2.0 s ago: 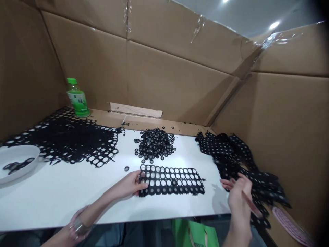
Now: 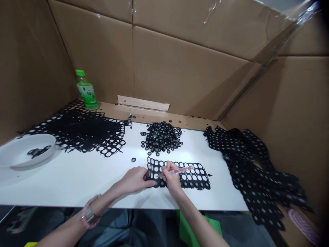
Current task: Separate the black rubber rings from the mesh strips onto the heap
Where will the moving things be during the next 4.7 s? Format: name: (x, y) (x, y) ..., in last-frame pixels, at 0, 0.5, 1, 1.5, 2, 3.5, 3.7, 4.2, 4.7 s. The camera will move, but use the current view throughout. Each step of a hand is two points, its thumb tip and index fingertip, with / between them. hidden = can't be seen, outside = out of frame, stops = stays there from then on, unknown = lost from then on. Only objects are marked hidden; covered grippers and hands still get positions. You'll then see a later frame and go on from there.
pink metal tweezers: (177, 171) (175, 171) (168, 177) (182, 172) (178, 172) (184, 174) (181, 174) (191, 175) (192, 175)
left hand: (154, 182)/(146, 181) (151, 177)/(145, 181) (150, 178)/(147, 180) (158, 174)/(153, 178) (154, 176)/(148, 170) (158, 175)/(155, 166) (159, 175)/(155, 170) (158, 175)/(159, 167) (166, 177)/(162, 165)
right hand: (161, 167)/(169, 172) (159, 172)/(164, 176) (155, 175)/(159, 180) (170, 164)/(177, 171) (163, 173)/(167, 176) (167, 172)/(173, 177) (166, 174)/(171, 178) (175, 167)/(181, 174) (178, 167)/(185, 175)

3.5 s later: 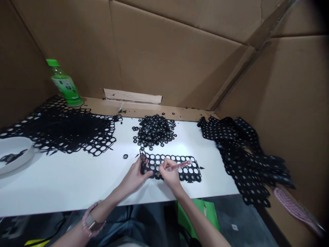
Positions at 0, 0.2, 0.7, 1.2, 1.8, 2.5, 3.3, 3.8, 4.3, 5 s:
pink metal tweezers: (178, 166) (175, 167) (185, 167) (185, 167) (183, 166) (184, 167) (184, 168) (183, 169) (183, 168) (177, 170)
left hand: (151, 170)/(148, 161) (152, 170)/(148, 165) (151, 169)/(152, 162) (160, 171)/(155, 160) (157, 169)/(154, 159) (156, 168)/(156, 162) (159, 170)/(158, 163) (159, 169)/(156, 164) (157, 168)/(154, 163) (158, 168)/(154, 163)
right hand: (161, 166)/(166, 171) (159, 168)/(164, 172) (168, 160)/(175, 167) (171, 160)/(178, 167) (167, 165)/(172, 169) unknown

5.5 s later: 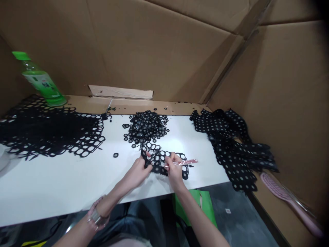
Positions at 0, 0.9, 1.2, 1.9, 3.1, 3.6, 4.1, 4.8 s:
pink metal tweezers: (182, 163) (179, 163) (179, 164) (183, 163) (177, 169) (181, 164) stops
left hand: (152, 163)/(153, 159) (156, 166)/(155, 157) (155, 166)/(154, 157) (154, 166)/(154, 158) (158, 167)/(156, 157) (155, 165)/(153, 157) (156, 167)/(155, 160) (159, 167)/(158, 160)
right hand: (165, 156)/(172, 164) (165, 162)/(169, 168) (164, 162)/(169, 167) (166, 161)/(171, 166) (165, 166)/(169, 171) (168, 155)/(173, 163) (168, 164)/(173, 169) (168, 165)/(172, 169)

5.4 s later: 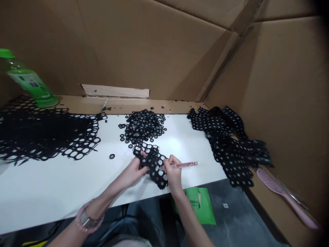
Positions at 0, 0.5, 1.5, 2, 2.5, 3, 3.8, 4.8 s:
black rubber mesh strip: (154, 165) (152, 164) (150, 164) (148, 161) (147, 159) (146, 159) (144, 156) (108, 138)
pink metal tweezers: (181, 165) (177, 174) (171, 177) (182, 175) (171, 171) (169, 170) (180, 174) (184, 134)
left hand: (148, 165)/(149, 158) (150, 168)/(151, 162) (146, 171)/(147, 164) (142, 163)/(141, 157) (148, 168)/(144, 155) (143, 167)/(141, 157) (145, 162)/(137, 156) unknown
right hand: (165, 158)/(170, 167) (159, 167)/(165, 175) (156, 170)/(160, 178) (164, 162)/(167, 173) (156, 162)/(159, 172) (154, 163)/(158, 171) (171, 158)/(165, 164) (161, 127)/(172, 127)

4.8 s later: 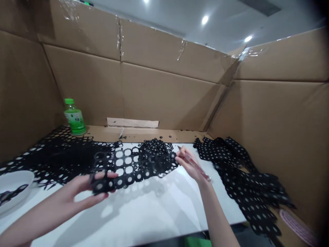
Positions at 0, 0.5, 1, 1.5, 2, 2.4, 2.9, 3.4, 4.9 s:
black rubber mesh strip: (135, 166) (150, 199) (144, 204) (141, 203) (138, 204) (140, 203) (148, 204) (150, 203) (156, 202)
pink metal tweezers: (195, 165) (172, 179) (179, 170) (166, 173) (167, 175) (172, 180) (185, 179) (169, 191) (182, 199)
right hand: (176, 158)/(185, 158) (151, 171)/(157, 172) (162, 158)/(162, 159) (152, 170)/(150, 174) (151, 170)/(151, 177) (149, 172)/(148, 177) (168, 163)/(160, 161) (153, 173)/(163, 174) (170, 174)/(177, 183)

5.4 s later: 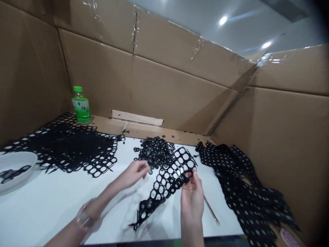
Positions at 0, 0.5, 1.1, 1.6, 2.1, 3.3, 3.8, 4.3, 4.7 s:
black rubber mesh strip: (166, 184) (156, 200) (163, 194) (161, 189) (162, 193) (165, 184) (170, 178) (170, 183) (172, 178)
pink metal tweezers: (208, 205) (196, 206) (193, 201) (196, 204) (191, 207) (197, 201) (196, 203) (197, 205) (192, 199)
left hand: (151, 166)/(148, 172) (169, 175)/(160, 185) (164, 181)/(161, 195) (155, 152)/(154, 150) (168, 182)/(161, 194) (154, 148)/(150, 153) (166, 183)/(161, 196) (148, 151)/(144, 158) (169, 186)/(163, 197)
right hand: (193, 172)/(195, 174) (181, 174)/(181, 174) (183, 180)/(190, 192) (184, 177)/(184, 179) (177, 178)/(179, 179) (179, 174)/(178, 172) (180, 172)/(182, 172) (187, 175)/(187, 174) (183, 173)/(183, 171)

